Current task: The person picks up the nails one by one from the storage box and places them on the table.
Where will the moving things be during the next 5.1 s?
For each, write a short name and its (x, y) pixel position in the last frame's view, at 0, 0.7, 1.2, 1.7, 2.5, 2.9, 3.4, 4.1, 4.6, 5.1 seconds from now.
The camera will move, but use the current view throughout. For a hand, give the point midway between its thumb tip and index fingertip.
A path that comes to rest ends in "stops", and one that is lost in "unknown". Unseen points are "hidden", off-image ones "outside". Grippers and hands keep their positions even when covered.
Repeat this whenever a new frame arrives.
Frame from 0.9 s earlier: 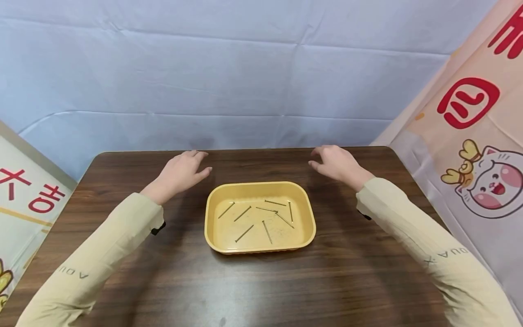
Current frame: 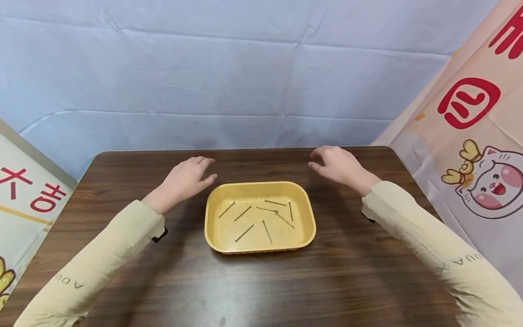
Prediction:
left hand: (221, 168) (225, 173) (226, 176) (228, 180) (228, 185) (230, 187) (230, 191) (228, 194) (226, 194) (224, 195)
right hand: (317, 161) (313, 167) (311, 170) (309, 175) (302, 182) (300, 185) (295, 191) (290, 197) (285, 202) (282, 206)

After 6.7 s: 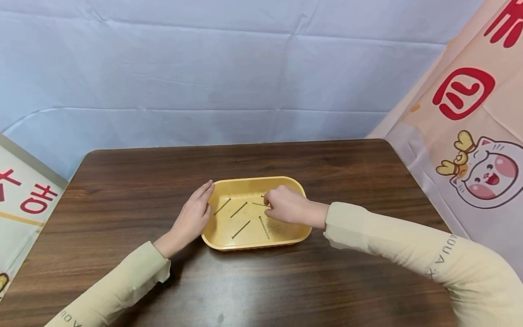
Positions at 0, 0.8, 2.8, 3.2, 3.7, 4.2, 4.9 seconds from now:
right hand: (276, 210) (277, 211) (267, 214) (266, 219) (264, 222) (267, 221) (269, 223)

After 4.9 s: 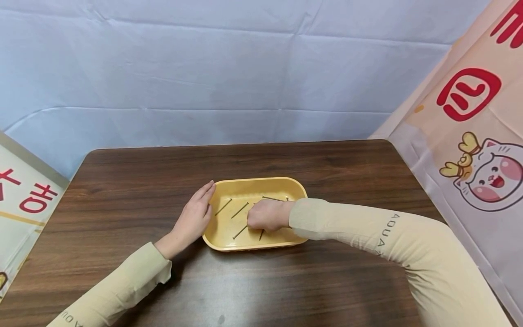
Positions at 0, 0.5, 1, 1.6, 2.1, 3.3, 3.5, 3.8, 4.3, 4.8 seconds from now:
thin dark metal nail: (262, 233) (260, 232) (259, 227) (261, 219) (264, 212) (271, 194) (272, 191) (273, 187) (277, 182) (284, 180)
right hand: (270, 223) (269, 225) (269, 220) (271, 212) (275, 207) (285, 188) (284, 186) (285, 183) (290, 179) (297, 176)

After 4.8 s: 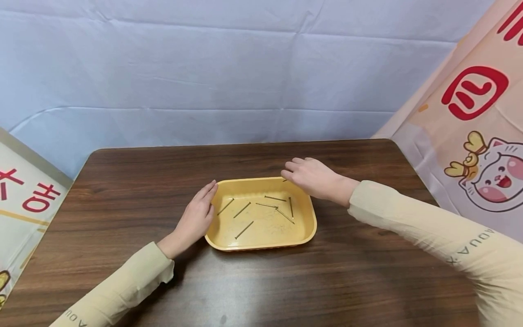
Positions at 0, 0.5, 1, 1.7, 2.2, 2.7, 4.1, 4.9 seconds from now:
right hand: (300, 176) (305, 174) (312, 174) (319, 174) (324, 177) (324, 179) (327, 181) (330, 184)

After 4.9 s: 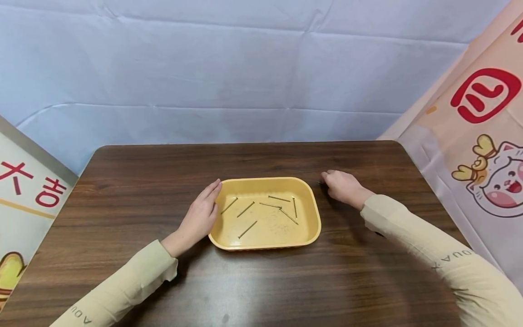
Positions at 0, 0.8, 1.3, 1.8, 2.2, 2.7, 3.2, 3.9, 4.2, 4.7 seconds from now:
right hand: (335, 185) (334, 182) (333, 180) (331, 179) (330, 180) (328, 179) (325, 179) (315, 179) (313, 181) (305, 181)

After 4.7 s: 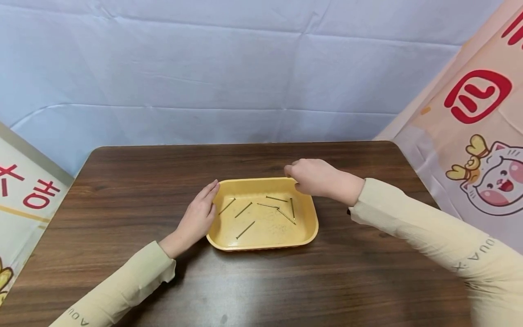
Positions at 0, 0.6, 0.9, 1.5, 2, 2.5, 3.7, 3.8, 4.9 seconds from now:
right hand: (302, 181) (292, 182) (290, 185) (285, 185) (278, 188) (276, 193) (273, 201) (272, 201) (270, 206)

